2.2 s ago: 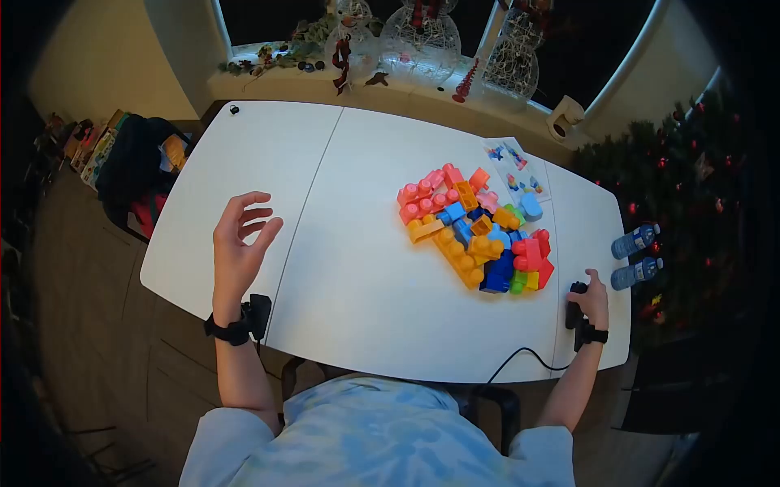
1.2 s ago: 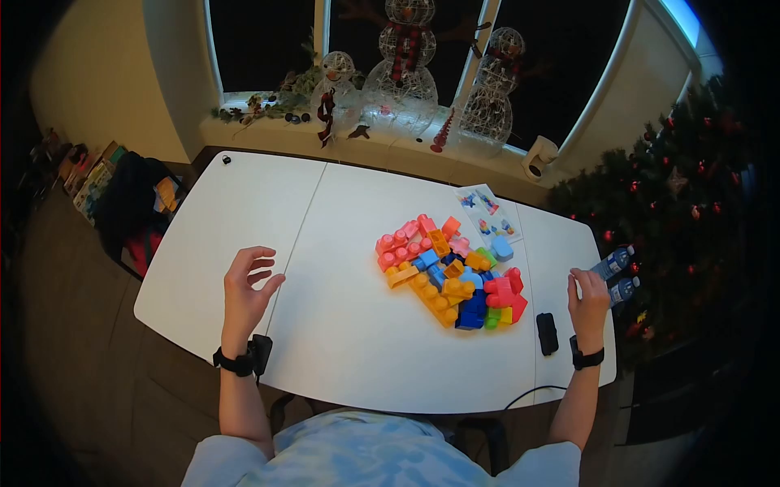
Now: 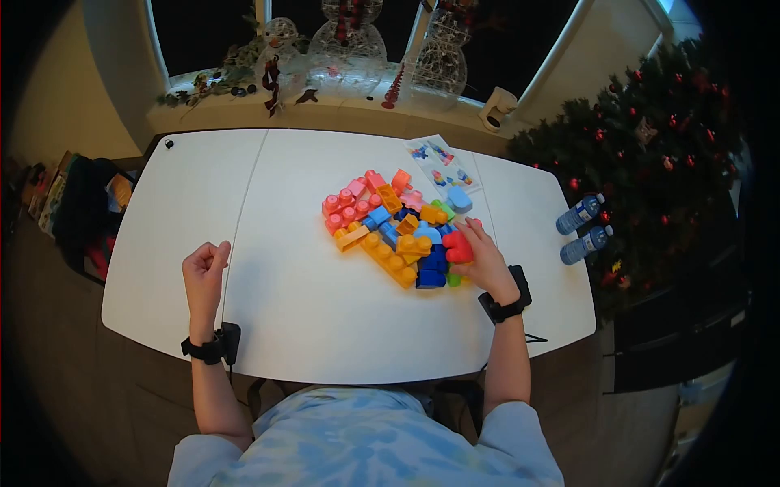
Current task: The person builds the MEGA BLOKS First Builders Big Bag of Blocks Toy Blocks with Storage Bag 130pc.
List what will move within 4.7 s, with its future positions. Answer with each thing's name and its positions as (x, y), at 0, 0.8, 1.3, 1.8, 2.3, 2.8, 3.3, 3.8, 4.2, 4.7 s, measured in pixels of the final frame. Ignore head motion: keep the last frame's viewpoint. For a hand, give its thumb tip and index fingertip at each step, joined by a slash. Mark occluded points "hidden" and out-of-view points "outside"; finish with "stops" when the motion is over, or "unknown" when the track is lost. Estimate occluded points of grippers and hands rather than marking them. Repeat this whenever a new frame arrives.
red two-stud block: (458, 247) (416, 263) (340, 276) (337, 279) (334, 281) (323, 289) stops
red two-stud block: (477, 224) (477, 224) (474, 229) (402, 255) (286, 280) (294, 288) stops
left hand: (225, 239)/(220, 266) (413, 277)/(421, 234) (346, 283)/(344, 262) (375, 300)/(379, 252) (293, 290)/(294, 255) (302, 294)/(302, 276) (307, 297)/(300, 279) stops
right hand: (454, 265)/(459, 222) (435, 241)/(415, 238) (478, 223)/(480, 205) (397, 245)/(414, 232) (340, 287)/(342, 255) (328, 297)/(322, 276) (331, 291)/(332, 255) (495, 247)/(506, 232) (485, 257)/(487, 239) (484, 264)/(484, 252)

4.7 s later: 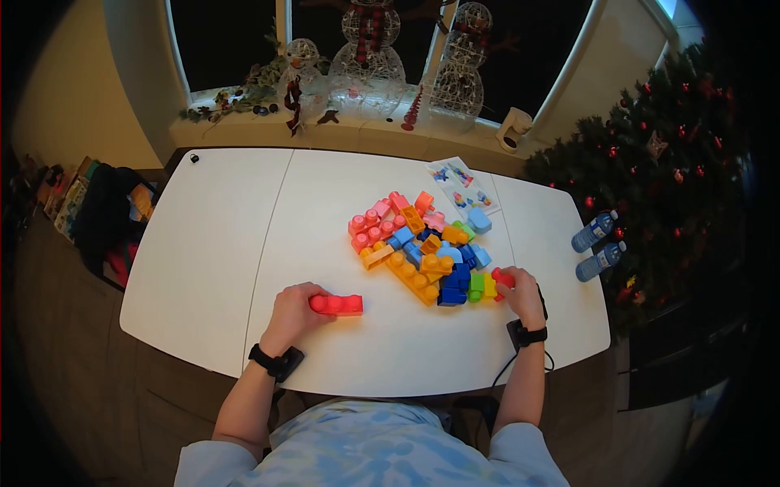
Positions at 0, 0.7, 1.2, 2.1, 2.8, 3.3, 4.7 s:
red two-stud block: (502, 280) (518, 272) (392, 313) (381, 310) (392, 313) stops
long pink four-stud block: (377, 231) (377, 231) (377, 231) (377, 231) (372, 233) (359, 251) (355, 310)
right hand: (503, 282)/(503, 271) (511, 277)/(521, 260) (383, 316)/(375, 290) (371, 319)/(361, 279) (392, 217)/(386, 216) (375, 256)/(372, 242) (420, 288)/(427, 275)

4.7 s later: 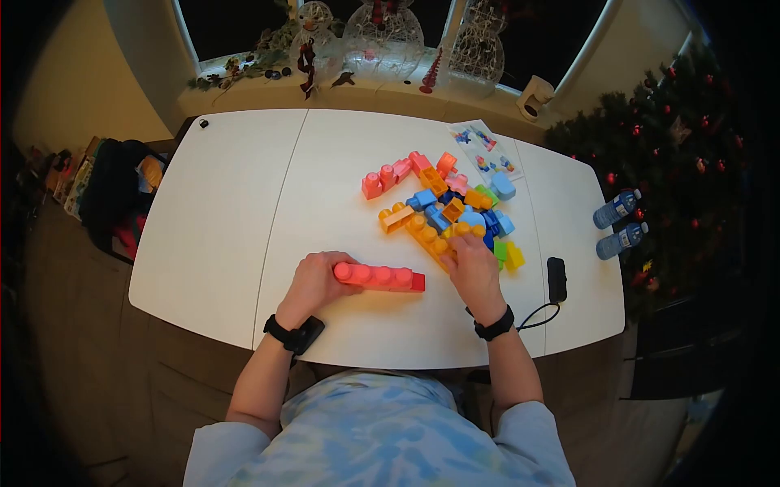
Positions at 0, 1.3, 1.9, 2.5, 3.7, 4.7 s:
long orange four-stud block: (431, 242) (372, 262) (377, 261) stops
small pink one-stud block: (372, 185) (372, 185) (372, 185) (372, 185) (351, 257) (357, 253)
left hand: (358, 288)/(353, 266) (345, 288)/(345, 252) (347, 286)/(350, 251) (366, 190)/(354, 152) (353, 292)/(354, 248) (389, 181)/(371, 157)
right hand: (442, 254)/(449, 241) (399, 301)/(395, 256) (401, 292)/(398, 249) (401, 293)/(398, 246) unknown

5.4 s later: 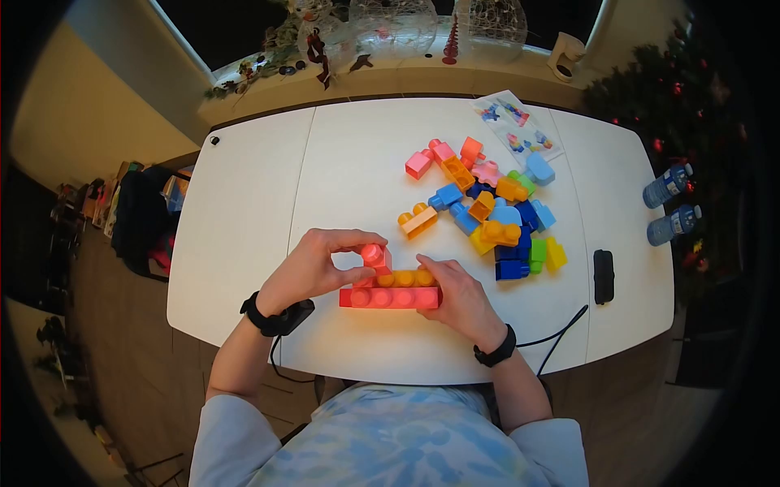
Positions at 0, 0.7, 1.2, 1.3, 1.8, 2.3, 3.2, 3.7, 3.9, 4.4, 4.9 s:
long pink four-stud block: (394, 298) (396, 298) (396, 296) (398, 294) (398, 296) (403, 311) (395, 296) stops
long orange four-stud block: (396, 279) (403, 278) (406, 277) (408, 277) (409, 276) (406, 292) (421, 283) (426, 279) (425, 278) (426, 278) hidden
small pink one-stud block: (375, 257) (383, 277) (386, 275) stops
small pink one-stud block: (419, 163) (419, 163) (419, 163) (419, 163) (415, 164) (425, 252) (408, 274) stops
small pink one-stud block: (441, 151) (441, 151) (441, 151) (441, 151) (441, 151) (441, 151) (441, 151) (441, 151) (441, 151) (429, 142) (432, 269)
left hand: (371, 270)/(382, 239) (378, 305)/(384, 264) (375, 293)/(385, 223) (384, 234)/(382, 177) (413, 207)/(420, 177) (385, 327)/(417, 275) (378, 306)/(373, 252) (376, 306)/(374, 267) stops
right hand: (423, 308)/(420, 254) (423, 307)/(420, 252) (425, 307)/(423, 251) (426, 307)/(425, 252) (425, 307)/(425, 250) (427, 267)/(428, 222) (405, 274)/(399, 260) (411, 227)/(416, 202) (437, 135)/(446, 116) (430, 145)/(432, 134) (429, 274)/(426, 254)

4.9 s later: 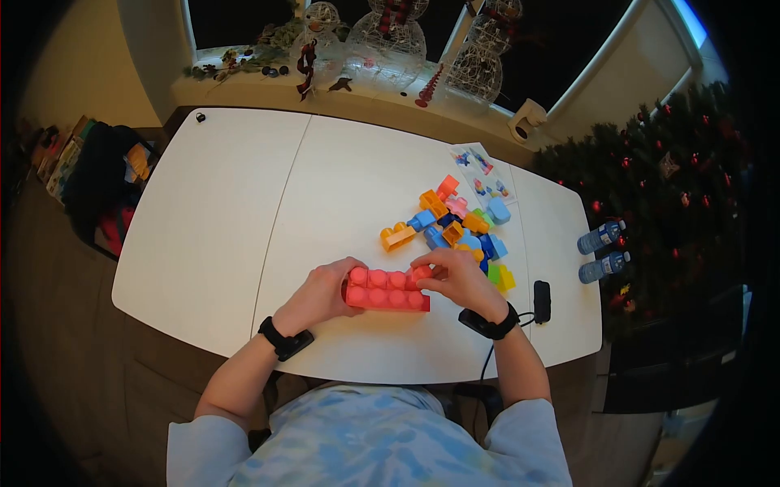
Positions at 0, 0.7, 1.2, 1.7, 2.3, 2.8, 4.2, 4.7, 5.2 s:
long pink four-stud block: (385, 298) (385, 298) (385, 298) (385, 299) (386, 298) (385, 298) (367, 308) (385, 302) (385, 301)
small pink one-stud block: (419, 275) (415, 281) (416, 281) (415, 281) (415, 281) (415, 281) (392, 284) (414, 280) (414, 282)
orange two-stud block: (397, 236) (396, 237) (391, 248) (393, 249) (393, 249) (383, 257) (387, 283) stops
right hand: (417, 279)/(415, 262) (414, 237)/(412, 225) (397, 248)/(389, 231) (399, 258)/(392, 234) (403, 259)/(397, 227) (401, 268)/(371, 241) (365, 305)/(369, 267) (415, 234)/(415, 192) (437, 213)/(414, 192)

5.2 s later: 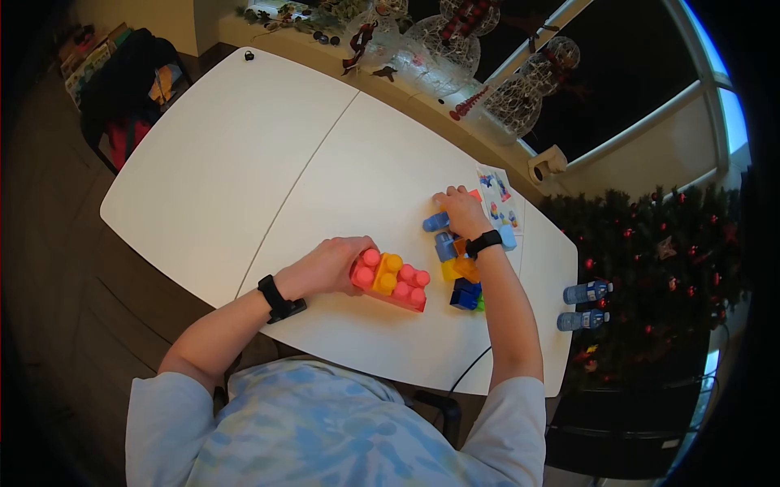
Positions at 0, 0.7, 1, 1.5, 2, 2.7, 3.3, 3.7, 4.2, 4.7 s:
long pink four-stud block: (389, 290) (387, 292) (389, 292) (388, 292) (388, 293) (388, 294) (388, 294) (387, 293) (382, 291) (365, 280)
orange two-stud block: (440, 202) (410, 265) (408, 279) (408, 280) (405, 279) (406, 279) (404, 280) (404, 279) hidden hidden
orange two-stud block: (467, 267) (467, 267) (467, 267) (467, 267) (472, 269) (451, 275) stops
small orange block: (462, 247) (462, 247) (462, 247) (462, 247) (462, 247) (462, 247) (462, 247) (468, 231) (380, 251) (373, 255)
small blue one-stud block: (435, 223) (417, 221) stops
right hand: (453, 222)/(437, 195) (404, 286)/(418, 239) (400, 297)/(411, 257) (397, 297)/(409, 259) (475, 269)/(493, 240) (455, 281)/(463, 268) (474, 262)/(484, 242) (459, 238)/(467, 218) (383, 256)/(381, 234) (375, 265)/(379, 243)

